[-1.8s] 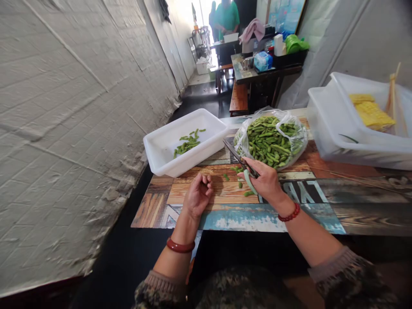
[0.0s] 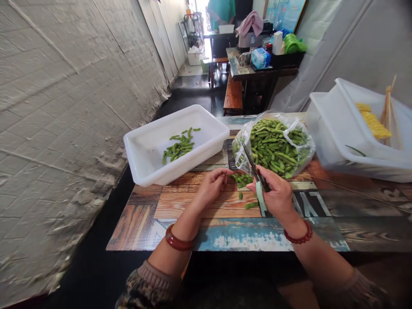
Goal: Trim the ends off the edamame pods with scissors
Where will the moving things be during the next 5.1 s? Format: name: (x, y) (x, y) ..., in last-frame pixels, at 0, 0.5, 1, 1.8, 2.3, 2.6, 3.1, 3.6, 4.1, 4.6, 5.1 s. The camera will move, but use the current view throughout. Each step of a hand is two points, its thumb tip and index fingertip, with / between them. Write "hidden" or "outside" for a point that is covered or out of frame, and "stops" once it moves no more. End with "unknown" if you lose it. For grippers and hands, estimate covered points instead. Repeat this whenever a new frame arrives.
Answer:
scissors with mint-green handles: (255, 170) (252, 171) (250, 172) (242, 176) (238, 178) (238, 178) (238, 179) (237, 180) (244, 174) (236, 180) (237, 178)
small handful of edamame pods: (237, 179) (236, 178) (223, 175) (216, 174) (219, 174) hidden hidden hidden (214, 173) (210, 178) (215, 177)
left hand: (230, 173)/(233, 175) (234, 183)/(234, 183) (231, 179)/(228, 176) (227, 175)/(223, 178) (225, 170)/(227, 171) (228, 174)/(228, 176) (229, 175)/(231, 180) (229, 174)/(230, 178) (214, 166)/(214, 166) (216, 168)/(215, 168) (229, 176)/(228, 178)
right hand: (250, 183)/(251, 167) (248, 183)/(248, 168) (248, 183)/(248, 169) (240, 190)/(240, 173) (239, 192)/(237, 173) (238, 193)/(236, 174) (238, 194)/(236, 175) (238, 194)/(235, 176) (242, 186)/(241, 171) (242, 192)/(234, 176) (238, 193)/(235, 175)

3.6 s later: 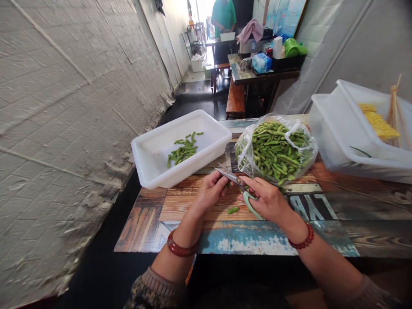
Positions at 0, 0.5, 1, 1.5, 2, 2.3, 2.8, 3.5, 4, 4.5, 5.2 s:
scissors with mint-green handles: (240, 182) (246, 176) (239, 182) (240, 180) (241, 181) (240, 182) (241, 184) (240, 184) (241, 184) (248, 175) (248, 174)
left hand: (232, 176)/(233, 181) (217, 169)/(217, 169) (219, 170)/(218, 170) (232, 179)/(231, 180) (229, 177)/(230, 177) (227, 176)/(227, 177) (228, 177)/(227, 180) (229, 178)/(226, 182) (229, 178)/(226, 183) (221, 171)/(222, 179) (238, 203)/(236, 204)
right hand: (241, 196)/(238, 178) (245, 188)/(244, 173) (245, 195)/(238, 178) (241, 196)/(238, 177) (242, 196)/(239, 177) (242, 197)/(238, 177) (242, 197)/(239, 179) (243, 198)/(238, 179) (244, 196)/(239, 183) (246, 188)/(245, 173) (246, 187)/(246, 172)

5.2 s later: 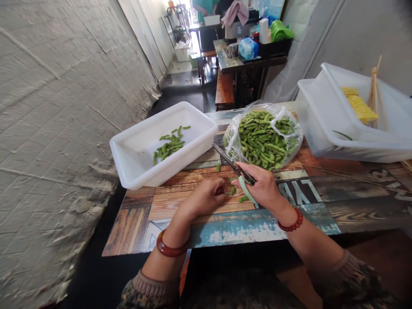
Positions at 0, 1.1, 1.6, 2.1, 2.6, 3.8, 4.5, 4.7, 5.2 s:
scissors with mint-green handles: (235, 167) (228, 177) (228, 177) (230, 173) (228, 176) (234, 168) (234, 169) (231, 169) (228, 174)
green edamame pod: (218, 167) hidden hidden hidden hidden (216, 168) (210, 170) (210, 167) (206, 169)
left hand: (226, 196)/(224, 197) (216, 176)/(213, 175) (216, 174)/(213, 176) (206, 166)/(204, 166) (213, 172)/(209, 170) (217, 170)/(218, 169) (210, 172)/(211, 172) (212, 170)/(209, 169) (214, 172)/(212, 170)
right hand: (234, 180)/(232, 165) (231, 190)/(226, 171) (232, 189)/(227, 173) (231, 188)/(228, 169) (230, 191)/(225, 171) (233, 181)/(232, 165) (232, 182)/(231, 165) (231, 184)/(230, 166) (230, 189)/(225, 170)

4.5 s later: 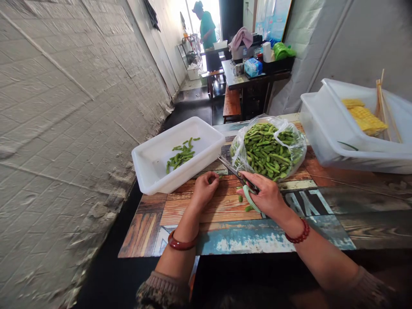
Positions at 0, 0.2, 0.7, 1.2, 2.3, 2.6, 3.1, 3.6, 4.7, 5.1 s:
scissors with mint-green handles: (240, 177) (238, 177) (235, 182) (235, 184) (234, 182) (234, 183) (235, 183) (247, 173) (240, 176) (236, 181)
small handful of edamame pods: hidden (213, 178) (209, 180) (208, 181) (207, 179) (207, 180) (207, 181) (216, 189) (212, 177) (210, 180)
left hand: (218, 180)/(219, 180) (220, 178)/(218, 177) (221, 179)/(220, 178) (222, 181)/(220, 180) (221, 178)/(217, 176) (221, 179)/(218, 177) (221, 179)/(217, 178) (225, 177)/(223, 182) (223, 176)/(224, 172) (223, 177)/(223, 175)
right hand: (239, 189)/(238, 174) (238, 191)/(236, 175) (237, 197)/(232, 178) (237, 198)/(233, 180) (238, 195)/(232, 178) (238, 195)/(233, 178) (241, 195)/(233, 180) (243, 184)/(243, 169) (239, 189)/(238, 173) (237, 195)/(234, 177)

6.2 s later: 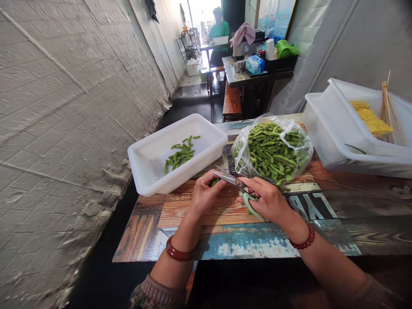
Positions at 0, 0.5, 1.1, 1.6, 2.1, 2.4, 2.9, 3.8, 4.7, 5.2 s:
scissors with mint-green handles: (239, 184) (243, 178) (238, 184) (239, 183) (246, 176) (245, 176) (244, 177) (239, 184) stops
short green edamame pod: (243, 201) (243, 201) (243, 201) (243, 201) (243, 201) (243, 201) (235, 193) (218, 179) (223, 177) hidden
left hand: (229, 180)/(228, 180) (222, 174)/(219, 175) (226, 179)/(223, 176) (227, 179)/(224, 179) (225, 176)/(221, 182) (245, 196)/(245, 199) (244, 196)/(241, 197) (228, 180)/(224, 177) (227, 179)/(222, 177) (224, 178)/(221, 174)
right hand: (241, 198)/(237, 179) (242, 192)/(241, 176) (241, 198)/(236, 179) (241, 198)/(237, 180) (244, 190)/(243, 174) (243, 191)/(243, 173) (242, 191)/(242, 174) (241, 198)/(237, 178) (242, 193)/(239, 177) (241, 197)/(237, 178)

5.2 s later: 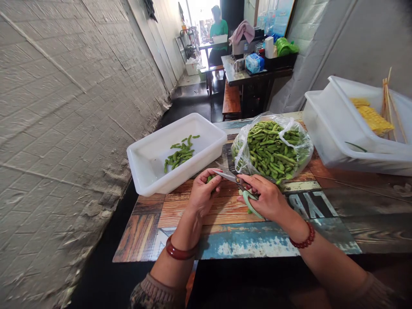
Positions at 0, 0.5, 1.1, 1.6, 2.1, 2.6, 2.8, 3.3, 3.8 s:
scissors with mint-green handles: (239, 181) (238, 183) (238, 183) (238, 183) (243, 175) (254, 174) (262, 166) (264, 169) (261, 171)
small handful of edamame pods: (210, 179) (211, 179) (211, 180) (212, 179) (215, 186) hidden hidden hidden hidden
left hand: (223, 177)/(220, 174) (225, 178)/(221, 176) (225, 179)/(222, 177) (224, 178)/(221, 178) (221, 171)/(218, 180) (194, 132)/(193, 131) (215, 145)/(214, 146) (286, 225)/(288, 210) (255, 192)/(256, 188)
right hand: (241, 196)/(237, 177) (241, 196)/(236, 177) (240, 198)/(236, 179) (240, 195)/(236, 179) (242, 190)/(242, 173) (251, 185)/(251, 169) (257, 181)/(260, 164) (261, 181)/(260, 164) (258, 185)/(258, 166)

